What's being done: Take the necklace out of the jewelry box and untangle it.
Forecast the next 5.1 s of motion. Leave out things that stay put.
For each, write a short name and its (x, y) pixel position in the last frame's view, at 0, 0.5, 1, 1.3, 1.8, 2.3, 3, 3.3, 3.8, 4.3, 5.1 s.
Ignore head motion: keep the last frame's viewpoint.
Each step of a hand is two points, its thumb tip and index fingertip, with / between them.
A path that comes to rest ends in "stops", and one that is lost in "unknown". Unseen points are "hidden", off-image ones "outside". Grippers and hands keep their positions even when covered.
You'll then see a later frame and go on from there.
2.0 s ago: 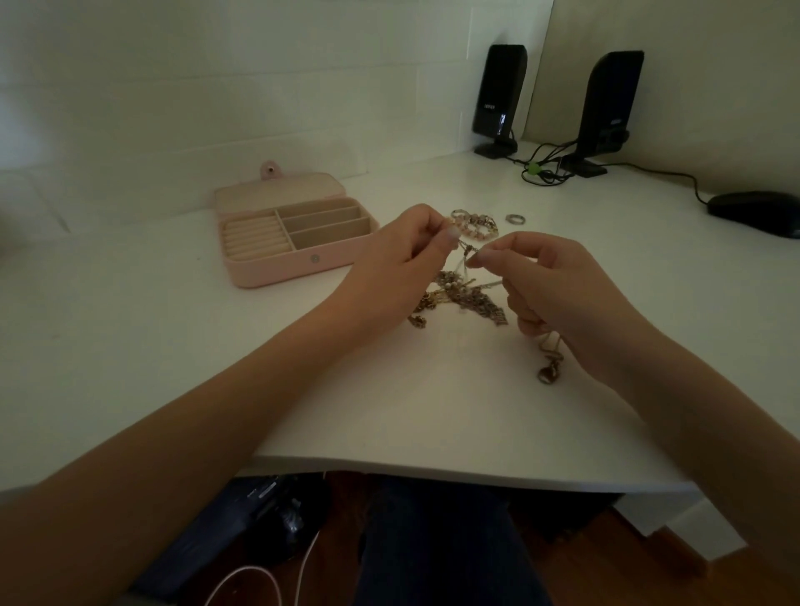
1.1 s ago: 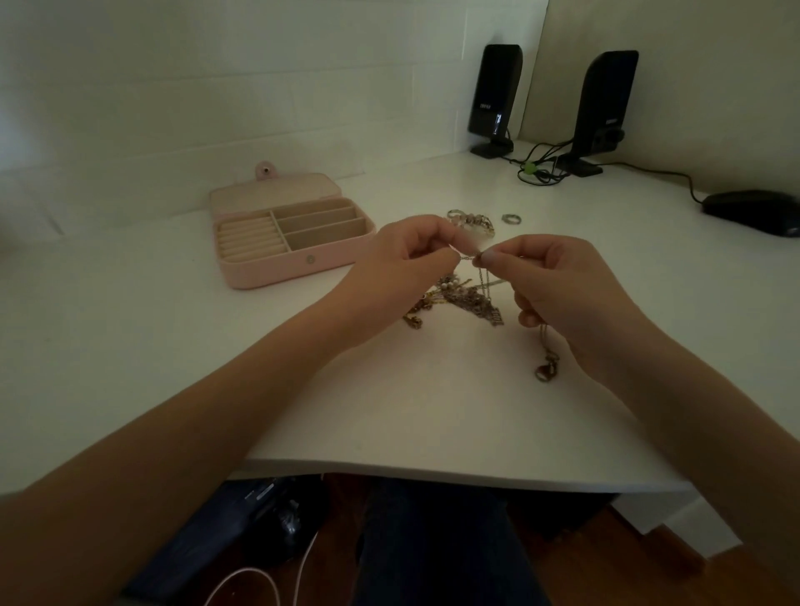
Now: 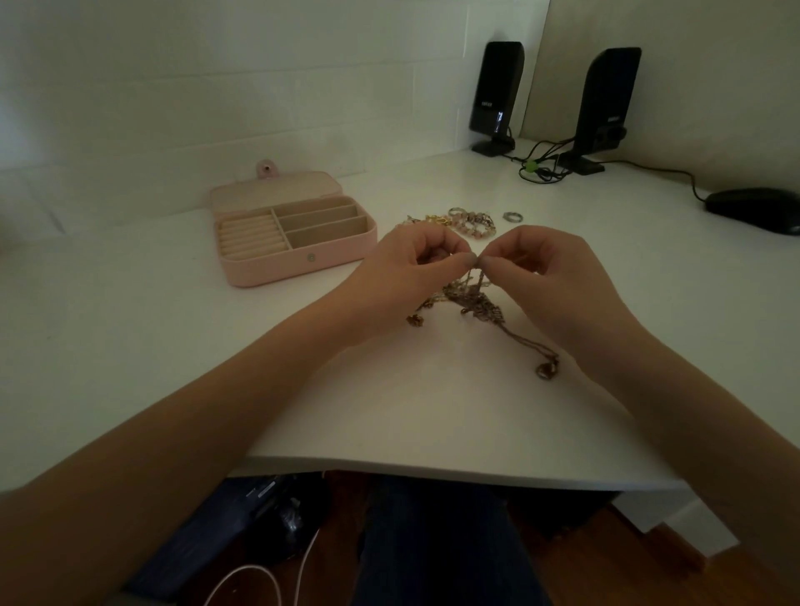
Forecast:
necklace with dark teardrop pendant: (480, 275) (473, 273) (465, 277) (477, 277) (479, 274) (480, 276) (481, 244) (482, 240) (472, 263) (468, 286) (480, 290)
left hand: (473, 257)/(477, 264) (463, 260)/(469, 264) (460, 258)/(469, 259) (459, 263)/(467, 265) (467, 267)/(469, 268) (479, 268)/(480, 274) (460, 243)/(452, 268) (447, 217)/(458, 248) (462, 219)/(461, 253) (468, 238)/(454, 268) (484, 269)/(478, 274)
right hand: (480, 259)/(475, 264) (486, 249)/(471, 265) (457, 259)/(464, 269) (478, 262)/(479, 268) (482, 254)/(472, 264) (478, 250)/(469, 262) (496, 229)/(477, 252) (499, 225)/(481, 248) (474, 256)/(472, 275) (471, 264)/(469, 267) (482, 269)/(481, 271)

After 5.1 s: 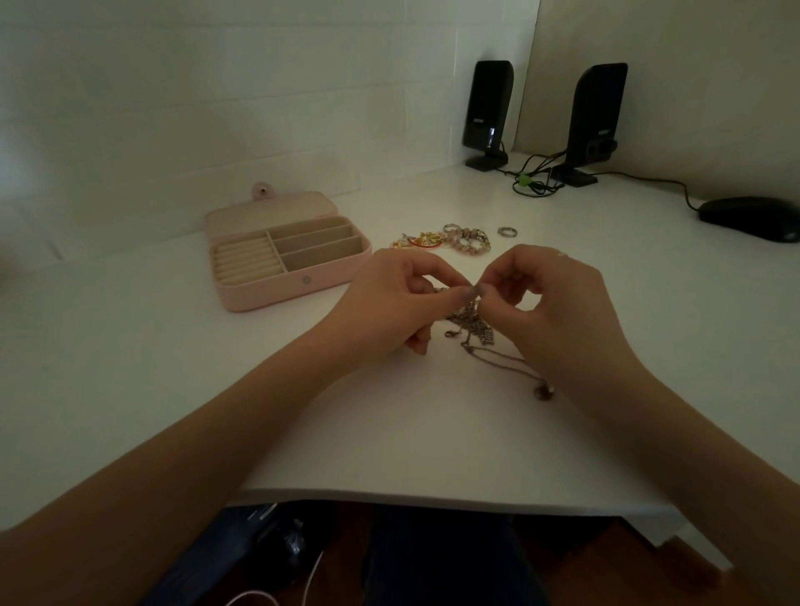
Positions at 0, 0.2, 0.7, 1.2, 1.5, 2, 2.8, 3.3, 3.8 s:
left hand: (477, 289)/(471, 294) (468, 293)/(464, 292) (463, 292)/(455, 290) (463, 300)/(457, 297) (456, 293)/(453, 293) (455, 291)/(454, 293) (459, 293)/(457, 291) (463, 294)/(464, 294) (446, 280)/(446, 282)

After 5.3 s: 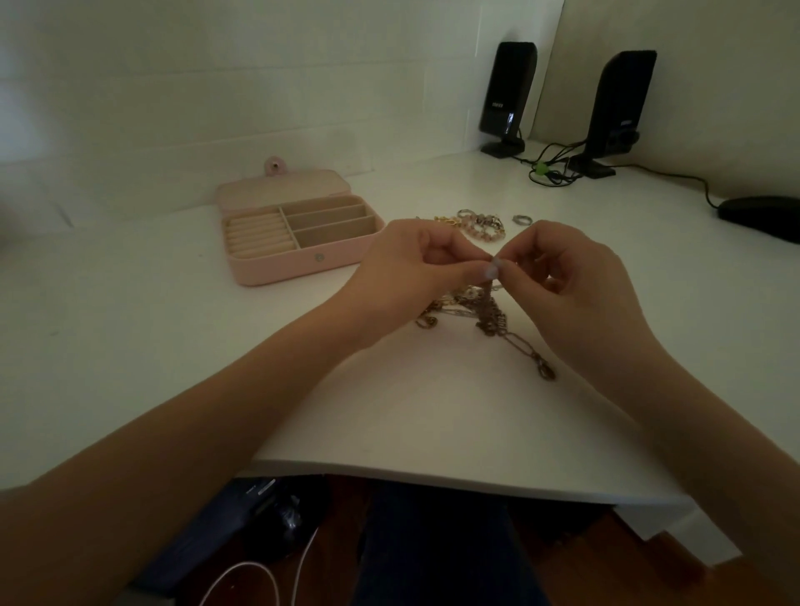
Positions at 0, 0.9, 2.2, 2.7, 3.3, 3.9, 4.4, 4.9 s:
necklace with dark teardrop pendant: (489, 287) (485, 278) (515, 304) (506, 307) (516, 294) (527, 309) (477, 278) (517, 226)
left hand: (493, 273)/(492, 267) (468, 273)/(480, 260) (422, 215)/(401, 237) (386, 178)/(373, 203) (367, 228)/(386, 217) (466, 278)/(468, 276) (471, 272)/(471, 269) (481, 270)/(500, 282)
right hand: (494, 262)/(495, 268) (484, 282)/(485, 288) (587, 199)/(560, 217) (539, 233)/(523, 256) (594, 225)/(595, 247) (579, 275)/(573, 279) (483, 267)/(466, 266) (546, 165)/(528, 177)

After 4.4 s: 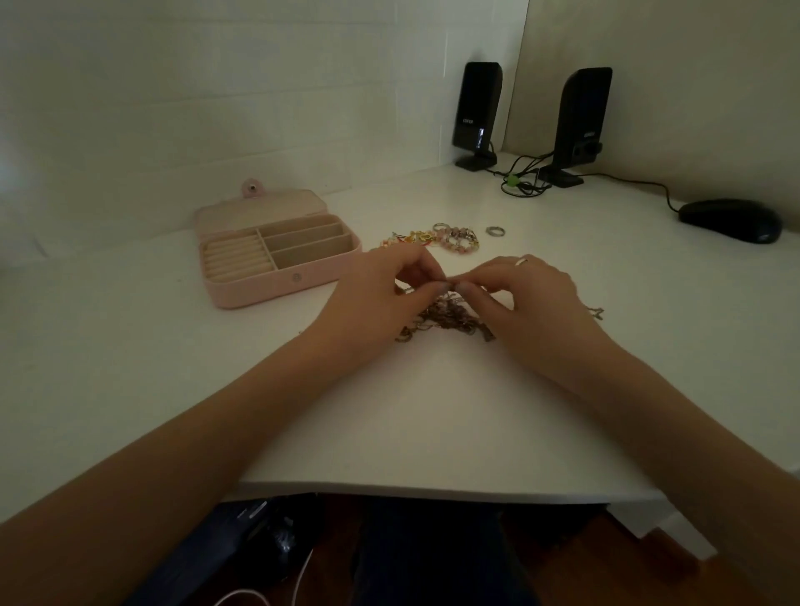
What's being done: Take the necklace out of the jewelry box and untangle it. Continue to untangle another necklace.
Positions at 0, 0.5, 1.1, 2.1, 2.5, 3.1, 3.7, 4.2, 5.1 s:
necklace with dark teardrop pendant: (451, 290) (486, 240) (446, 160) (386, 221) (191, 343) (191, 343) (134, 356) stops
thin chain necklace with small charm: (462, 320) hidden hidden hidden hidden hidden hidden (450, 313) (452, 243)
left hand: (443, 285)/(443, 283) (452, 283)/(470, 294) (470, 216)/(454, 182) (252, 285)/(277, 276) (16, 356)/(19, 337) (98, 373)/(87, 322) (240, 371)/(230, 285) (424, 321)/(421, 323) (371, 204)/(389, 227)
right hand: (454, 280)/(439, 280) (508, 182)/(492, 194) (455, 47)/(442, 75) (487, 160)/(478, 163) (286, 290)/(297, 300) (235, 326)/(243, 324) (365, 270)/(372, 272) (445, 312)/(458, 318) (483, 206)/(470, 210)

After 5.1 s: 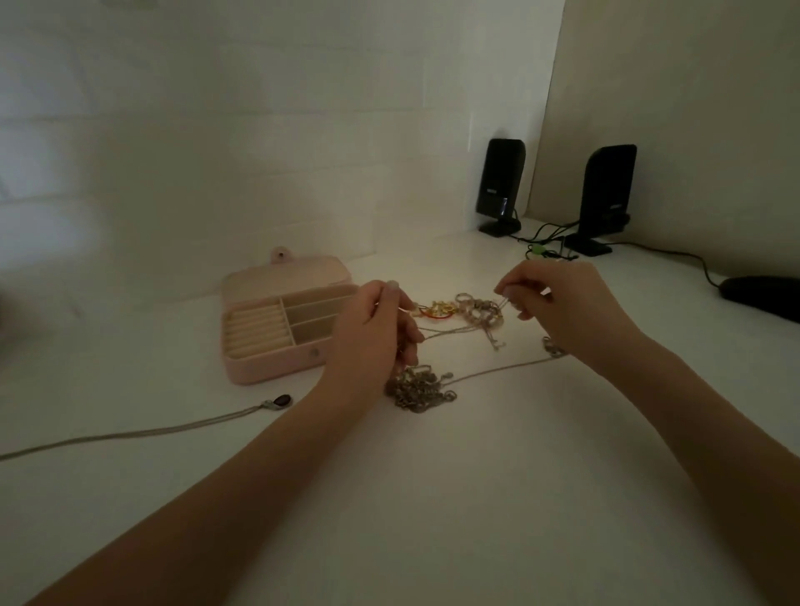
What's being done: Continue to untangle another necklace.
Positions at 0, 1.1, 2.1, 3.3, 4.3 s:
thin chain necklace with small charm: (475, 325) (465, 305) (454, 284) (511, 317) (483, 314)
left hand: (393, 284)/(411, 308) (439, 297)/(449, 302) (418, 279)/(430, 291) (443, 292)/(460, 307) (421, 294)/(435, 305)
right hand: (508, 286)/(495, 288) (463, 294)/(445, 293) (485, 277)/(499, 306) (513, 278)/(492, 295) (519, 263)/(498, 273)

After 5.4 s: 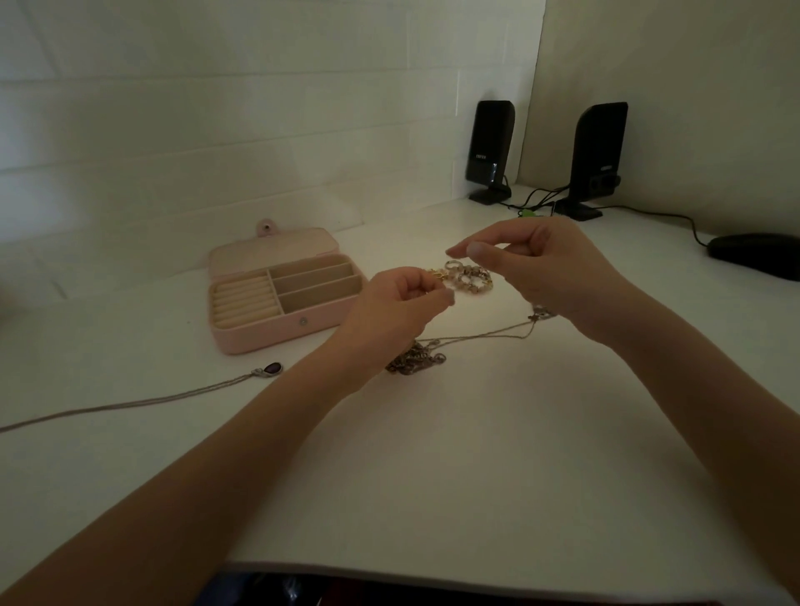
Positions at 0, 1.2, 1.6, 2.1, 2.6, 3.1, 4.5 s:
thin chain necklace with small charm: (455, 285) (444, 306) (430, 304) (439, 291) (449, 283) (448, 284) (487, 234)
left hand: (453, 289)/(450, 303) (410, 240)/(426, 270) (419, 239)/(422, 268) (429, 243)/(429, 270) (452, 283)/(454, 286) (436, 274)/(444, 288) (404, 281)/(421, 284)
right hand: (471, 241)/(450, 244) (451, 301)/(439, 304) (441, 299)/(433, 294) (435, 281)/(443, 291) (451, 270)/(446, 277) (449, 284)/(452, 311) (535, 200)/(518, 205)

